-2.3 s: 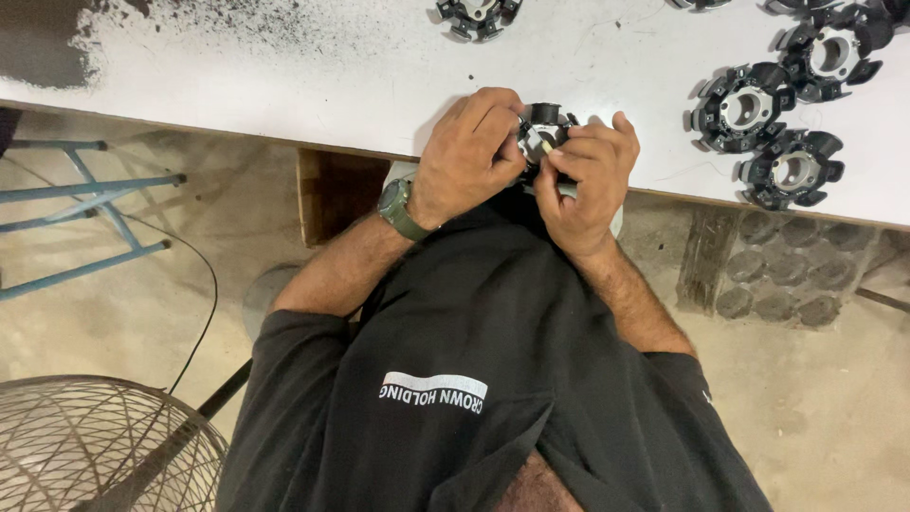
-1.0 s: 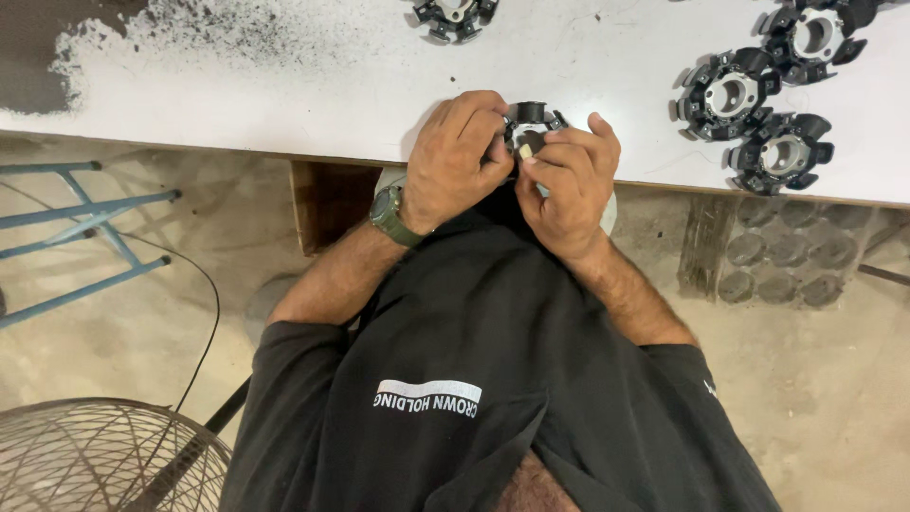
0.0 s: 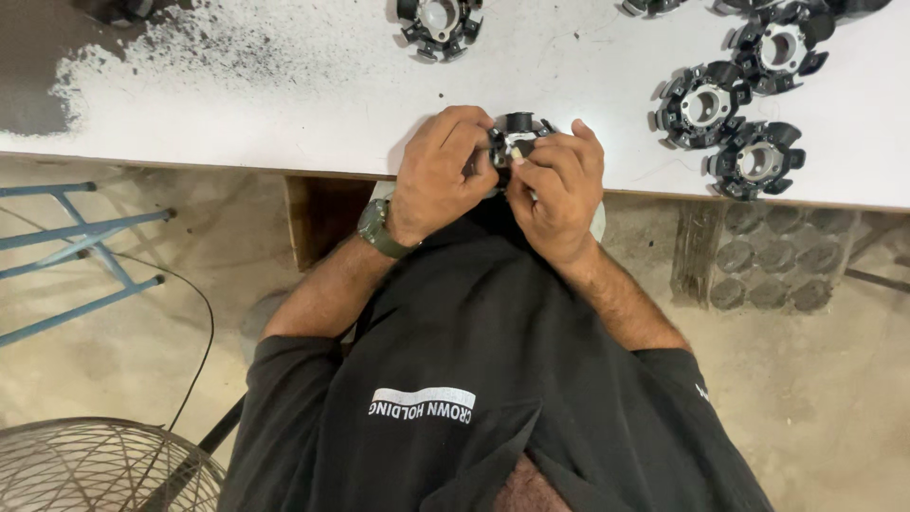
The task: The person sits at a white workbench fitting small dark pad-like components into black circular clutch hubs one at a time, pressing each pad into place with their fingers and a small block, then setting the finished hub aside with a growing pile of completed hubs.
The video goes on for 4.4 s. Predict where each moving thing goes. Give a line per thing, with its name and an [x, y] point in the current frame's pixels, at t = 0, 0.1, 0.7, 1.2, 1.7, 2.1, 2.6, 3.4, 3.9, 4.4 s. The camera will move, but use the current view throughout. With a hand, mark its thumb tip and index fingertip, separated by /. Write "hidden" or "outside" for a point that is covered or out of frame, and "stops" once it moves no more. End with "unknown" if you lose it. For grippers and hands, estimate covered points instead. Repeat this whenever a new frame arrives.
small blade with taped handle: [515, 152] [545, 132] [567, 138] [556, 132] [534, 143] [530, 146] [520, 159] [519, 152] [516, 156] [535, 132]
black hub with silver center: [518, 148] [542, 134] [635, 56] stops
black hub with silver center: [438, 17] [438, 17] [454, 65] [484, 135] [480, 135] [483, 137] [479, 140] [477, 138] stops
left hand: [480, 153]/[481, 143] [448, 124]/[444, 116] [469, 110]/outside [486, 183]/[489, 99] [440, 144]/[427, 137] [490, 143]/[485, 117] [480, 140]/[478, 125] [481, 141]/[470, 139] [481, 137]/[473, 133] [461, 132]/[450, 113]
right hand: [517, 165]/[517, 168] [539, 144]/[545, 144] [568, 147]/[582, 135] [559, 143]/[574, 131] [519, 136]/[529, 129] [523, 150]/[537, 137] [509, 155]/[516, 142] [512, 153]/[521, 143] [508, 148]/[509, 138] [531, 142]/[542, 131]

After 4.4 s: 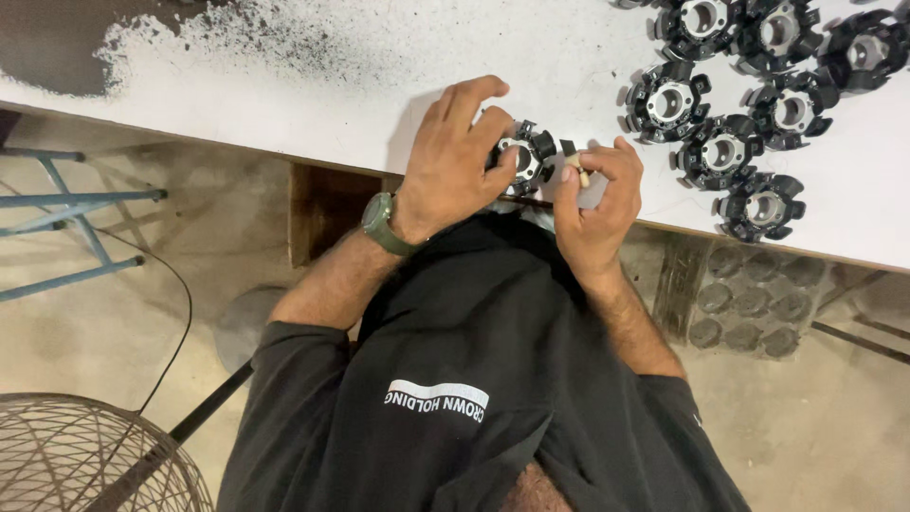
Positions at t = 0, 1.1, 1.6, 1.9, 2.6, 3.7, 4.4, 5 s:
small blade with taped handle: [574, 161] [572, 168] [552, 184] [554, 185] [550, 189] [536, 168] [748, 173] outside
black hub with silver center: [668, 104] [668, 104] [668, 104] [668, 104] [668, 104] [668, 104] [671, 106] [810, 53]
black hub with silver center: [516, 158] [518, 168] [524, 173] [525, 174] [528, 172] [532, 169] [677, 129] [802, 95]
black hub with silver center: [719, 152] [719, 152] [719, 152] [719, 152] [719, 152] [719, 152] [718, 155] [886, 109]
black hub with silver center: [791, 110] [791, 110] [791, 110] [791, 110] [791, 110] [791, 110] [791, 110] outside
black hub with silver center: [701, 18] [701, 18] [701, 18] [701, 18] [701, 18] [701, 18] [701, 18] outside
black hub with silver center: [778, 33] [778, 33] [778, 33] [778, 33] [778, 33] [778, 33] [778, 33] outside
black hub with silver center: [866, 51] [866, 51] [866, 51] [866, 51] [866, 51] [866, 51] [866, 51] outside
left hand: [507, 152]/[501, 133] [516, 161]/[523, 149] [518, 153]/[527, 139] [519, 155]/[528, 138] [519, 156]/[523, 141] [509, 165]/[509, 155] [642, 186]/[701, 74] [894, 132]/outside
right hand: [568, 169]/[582, 160] [557, 163]/[567, 156] [540, 180]/[552, 172] [542, 179]/[554, 172] [538, 178]/[549, 174] [536, 173]/[540, 166] [738, 183]/[757, 165] outside

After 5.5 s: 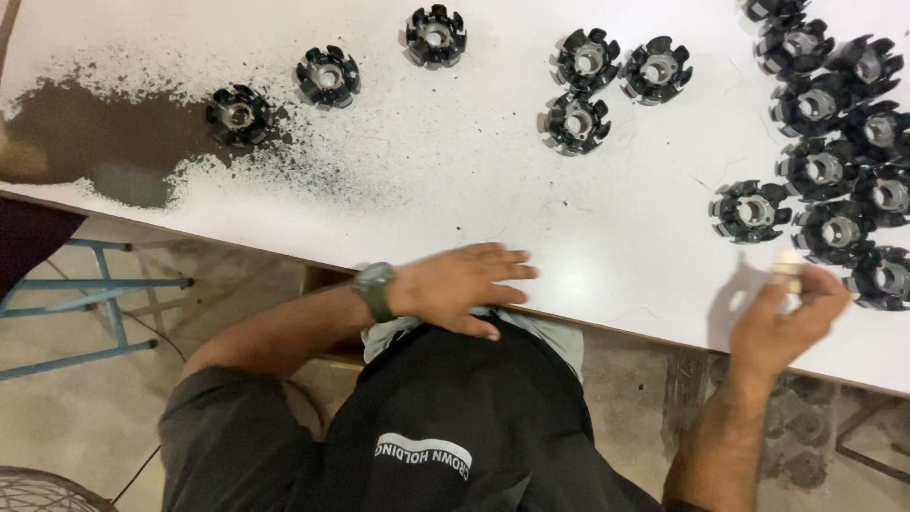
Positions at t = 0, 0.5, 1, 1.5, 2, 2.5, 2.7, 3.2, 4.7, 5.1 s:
small blade with taped handle: [786, 267] [523, 87] [663, 51] [604, 244] [548, 274] [530, 259] [529, 255] [526, 295] stops
black hub with silver center: [434, 36] [432, 31] [481, 73] [547, 170] [494, 278] [490, 275] [490, 274] [496, 280] stops
black hub with silver center: [576, 124] [573, 112] [697, 95] [696, 139] [696, 139] hidden hidden hidden hidden hidden
black hub with silver center: [586, 61] [583, 58] [701, 45] [706, 61] hidden hidden hidden hidden hidden hidden
black hub with silver center: [655, 70] [655, 70] [752, 86] [762, 103] hidden hidden hidden hidden hidden hidden
left hand: [497, 335]/[529, 295] [496, 21]/outside [503, 112]/[500, 3] [551, 212]/[568, 120] [489, 323]/[495, 253] [452, 293]/[448, 286] [447, 308]/[449, 270] [499, 287]/[498, 266] [496, 279]/[492, 274] [496, 279]/[492, 272]
right hand: [783, 280]/[800, 268] [527, 86]/[514, 61] [669, 43]/[674, 14] [606, 254]/[619, 240] [539, 287]/[551, 274] [515, 262]/[527, 259] [519, 263]/[528, 257] [520, 296]/[531, 290] [516, 294]/[523, 290] [519, 291]/[522, 286]

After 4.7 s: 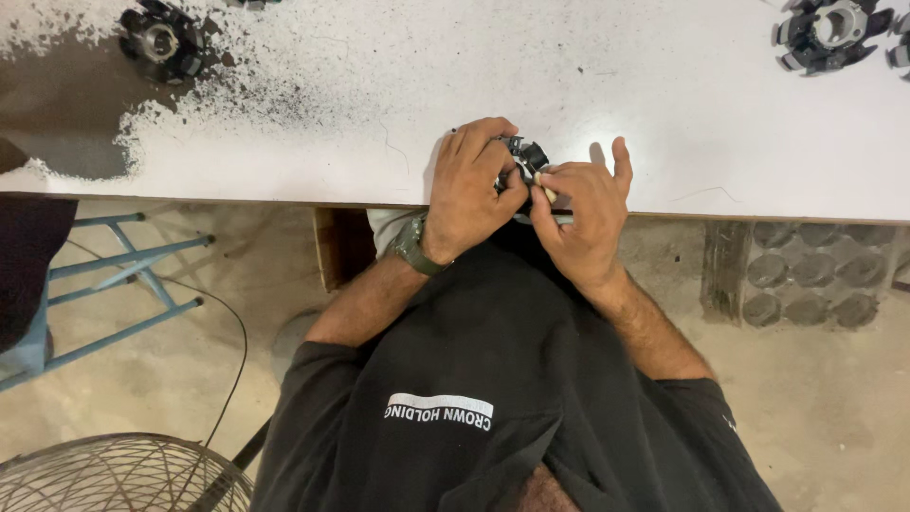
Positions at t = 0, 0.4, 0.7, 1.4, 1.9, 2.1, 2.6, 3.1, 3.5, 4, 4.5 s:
small blade with taped handle: [543, 186] [543, 181] [552, 175] [543, 191] [541, 190] [535, 188] [542, 184] [537, 193] [535, 194] [522, 178] [531, 186]
left hand: [512, 173]/[507, 168] [512, 173]/[506, 166] [512, 164]/[513, 145] [505, 166]/[508, 153] [497, 174]/[493, 167] [495, 177]/[493, 168] [508, 196]/[511, 179] [503, 177]/[501, 164] [495, 183]/[497, 173] stops
right hand: [538, 186]/[545, 180] [540, 182]/[544, 175] [548, 172]/[555, 167] [534, 187]/[541, 183] [532, 187]/[539, 183] [528, 187]/[535, 182] [536, 187]/[546, 180] [531, 191]/[537, 189] [530, 194]/[537, 192] [523, 188]/[524, 185] [524, 186]/[527, 177]

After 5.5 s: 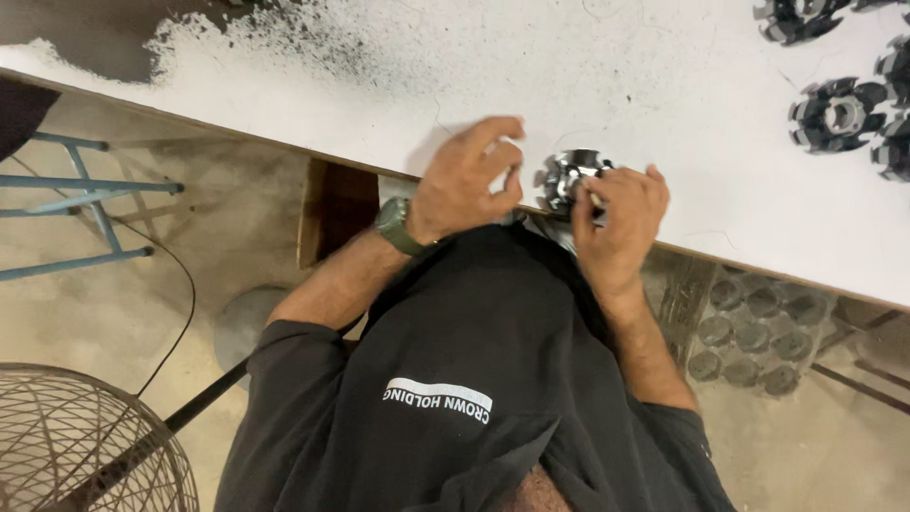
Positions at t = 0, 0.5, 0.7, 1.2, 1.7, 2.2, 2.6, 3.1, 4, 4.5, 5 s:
small blade with taped handle: [590, 193] [681, 177] [688, 180] [642, 187] [607, 182] [623, 160] [595, 201] [591, 208] stops
black hub with silver center: [577, 185] [775, 126] stops
black hub with silver center: hidden outside [425, 5] [566, 187] [560, 186] [572, 172] [561, 188] stops
left hand: [517, 161]/[516, 146] [414, 13]/outside [454, 44]/outside [569, 229]/[566, 179] [538, 189]/[526, 181] [577, 187]/[591, 163] [563, 191]/[559, 176] [561, 189]/[567, 176] [566, 191]/[563, 181] [557, 187]/[553, 186] [565, 191]/[565, 179]
right hand: [589, 188]/[597, 182] [681, 185]/[703, 180] [686, 193]/[708, 188] [632, 206]/[644, 197] [590, 189]/[609, 181] [609, 175]/[625, 166] [585, 207]/[607, 197] [583, 206]/[596, 196] [582, 205]/[596, 197] stops

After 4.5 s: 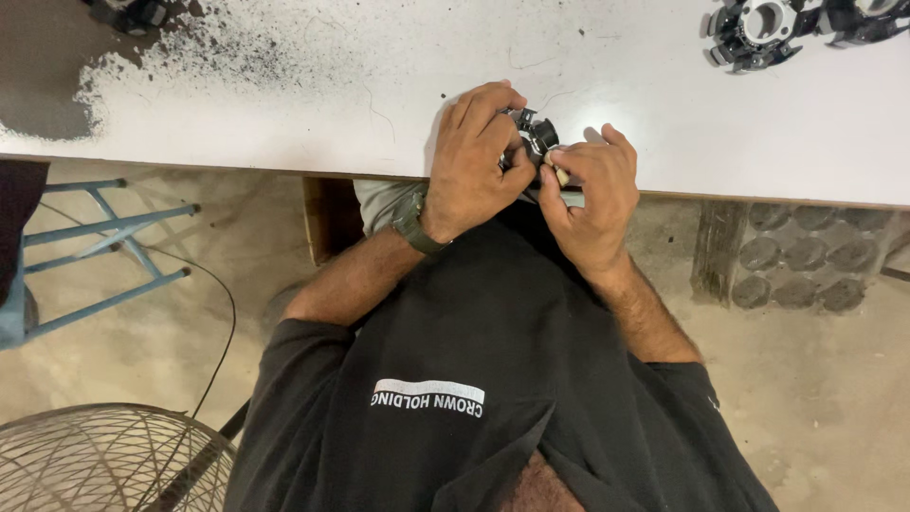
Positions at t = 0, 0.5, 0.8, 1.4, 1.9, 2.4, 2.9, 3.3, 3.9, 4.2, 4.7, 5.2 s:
left hand: [516, 150]/[508, 151] [523, 154]/[517, 141] [520, 149]/[520, 137] [523, 162]/[519, 152] [523, 152]/[517, 143] [524, 155]/[515, 148] [514, 153]/[511, 148] [511, 152]/[508, 146] [502, 146]/[490, 131] [514, 155]/[509, 127] stops
right hand: [547, 167]/[557, 158] [548, 170]/[560, 162] [544, 168]/[556, 162] [545, 166]/[552, 156] [551, 169]/[565, 162] [547, 168]/[557, 161] [548, 170]/[559, 163] [541, 165]/[546, 158] [558, 165]/[573, 156] [549, 154]/[560, 145] [550, 151]/[561, 145] [554, 148]/[566, 140]

